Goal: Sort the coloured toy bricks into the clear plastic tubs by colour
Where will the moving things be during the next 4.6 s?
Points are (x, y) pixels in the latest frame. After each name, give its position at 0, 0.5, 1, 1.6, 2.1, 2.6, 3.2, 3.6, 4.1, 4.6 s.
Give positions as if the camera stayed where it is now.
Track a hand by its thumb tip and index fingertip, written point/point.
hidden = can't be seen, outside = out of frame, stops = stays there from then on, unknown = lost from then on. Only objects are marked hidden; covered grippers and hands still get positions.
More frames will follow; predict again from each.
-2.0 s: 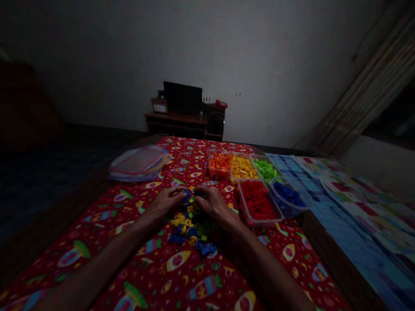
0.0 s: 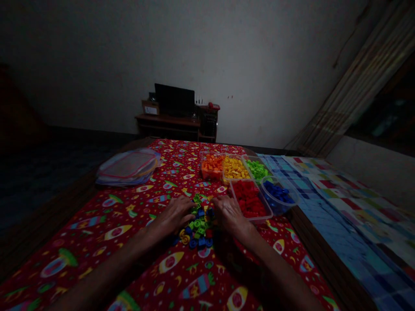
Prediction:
bunch of green toy bricks: (196, 201) (190, 191) (192, 192) (194, 193) (212, 178) (265, 165) hidden hidden hidden hidden
left hand: (193, 215)/(196, 208) (193, 193)/(195, 187) (189, 193)/(188, 187) (195, 189)/(193, 184) (188, 188)/(190, 186) (182, 189)/(186, 188) (184, 191)/(186, 188) (188, 200)/(192, 198) (190, 194)/(189, 187) (186, 191)/(189, 190)
right hand: (218, 215)/(209, 202) (214, 204)/(209, 192) (196, 200)/(194, 200) (195, 194)/(187, 188) (215, 179)/(208, 174) (268, 167)/(263, 162) (199, 198)/(194, 196) (202, 196)/(199, 195) (199, 196)/(194, 189) (204, 199)/(201, 198)

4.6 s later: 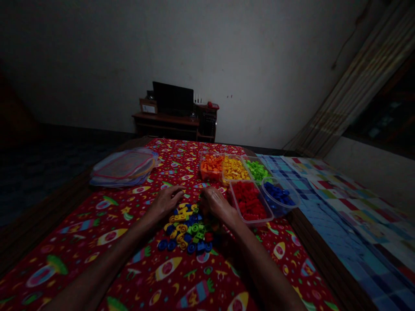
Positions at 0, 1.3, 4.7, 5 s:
bunch of green toy bricks: (202, 198) (205, 185) hidden hidden
right hand: (203, 201)/(200, 199) (207, 189)/(202, 186) unknown

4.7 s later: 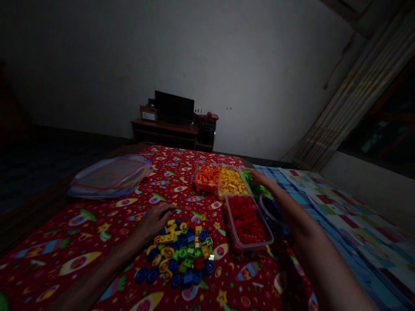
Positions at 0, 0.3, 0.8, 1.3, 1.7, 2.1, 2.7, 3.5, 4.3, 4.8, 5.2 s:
pile of mixed toy bricks: (178, 253) (178, 253) (173, 259) (178, 269) (171, 274) stops
bunch of yellow toy bricks: hidden hidden hidden (182, 227) (180, 227) (182, 216) (185, 223) (236, 177) hidden hidden hidden
left hand: (172, 211)/(178, 211) (172, 212)/(179, 211) (173, 224)/(179, 213) (189, 229)/(189, 210) (180, 234)/(174, 234) (183, 219)/(185, 212) (184, 224)/(190, 202) (179, 225)/(187, 214) (175, 224)/(183, 216) (175, 220)/(183, 209) (181, 215)/(180, 191)

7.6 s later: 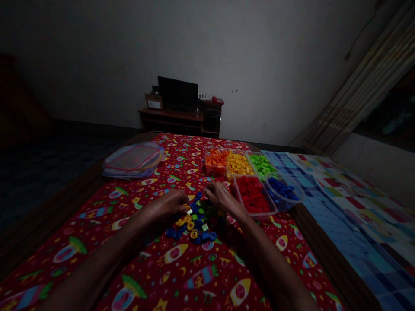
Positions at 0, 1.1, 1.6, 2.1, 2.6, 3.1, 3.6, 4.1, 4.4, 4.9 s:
small yellow toy brick: (185, 207) (217, 183) hidden hidden hidden hidden hidden hidden hidden hidden
small yellow toy brick: hidden hidden hidden hidden (194, 196) (238, 165) hidden hidden hidden hidden
round yellow toy bricks: hidden hidden hidden hidden hidden (181, 226) (181, 226) (181, 226) (181, 208) (185, 204)
left hand: (184, 210)/(184, 210) (195, 199)/(197, 196) (196, 194)/(195, 190) (199, 193)/(196, 185) (195, 186)/(195, 188) (182, 200)/(183, 201) (182, 215)/(183, 215) (181, 217)/(184, 217) (181, 209)/(181, 211) (177, 227)/(183, 227)
right hand: (205, 191)/(205, 198) (218, 187)/(214, 186) (226, 171)/(221, 169) (194, 201)/(194, 200) (197, 197)/(193, 197) (237, 165)/(233, 164) (217, 199)/(215, 201) (217, 206)/(213, 205) (213, 204)/(208, 203) (195, 228)/(187, 223)

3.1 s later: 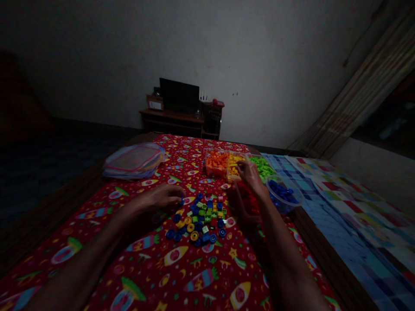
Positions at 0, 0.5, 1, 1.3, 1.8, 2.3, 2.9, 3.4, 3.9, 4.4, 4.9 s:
round yellow toy bricks: (182, 230) (182, 230) (182, 230) (181, 209) (186, 205) (192, 201) (199, 205) (200, 201) (206, 197) (238, 162) hidden
left hand: (182, 201)/(184, 203) (182, 217)/(183, 217) (181, 218)/(184, 219) (182, 211)/(181, 213) (177, 228)/(183, 229) (193, 202)/(194, 199) (199, 205)/(198, 199) (200, 198)/(201, 186) (200, 197)/(203, 189) (188, 188)/(191, 186) (198, 202)/(202, 191)
right hand: (237, 167)/(233, 166) (218, 201)/(216, 203) (217, 208)/(213, 207) (214, 206)/(209, 205) (195, 230)/(187, 225) (200, 206)/(197, 196) (200, 209)/(196, 201) (200, 206)/(197, 195) (203, 201)/(201, 199) (235, 159)/(236, 156) (211, 211)/(214, 195)

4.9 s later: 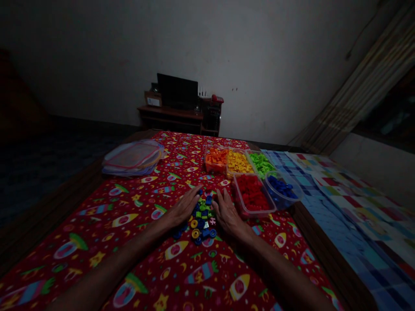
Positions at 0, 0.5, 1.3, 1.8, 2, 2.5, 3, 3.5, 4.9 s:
bunch of yellow toy bricks: hidden hidden hidden (218, 212) hidden hidden hidden hidden (240, 155)
left hand: (197, 198)/(201, 188) (193, 194)/(198, 193) (192, 197)/(197, 197) (195, 200)/(200, 198) (196, 203)/(199, 203) (192, 201)/(196, 202) (185, 197)/(191, 199) (185, 195)/(193, 191) (185, 195)/(193, 193)
right hand: (211, 207)/(214, 191) (210, 195)/(203, 189) (207, 193)/(208, 196) (248, 182)/(246, 179) (221, 206)/(219, 205) (212, 202)/(208, 199) unknown

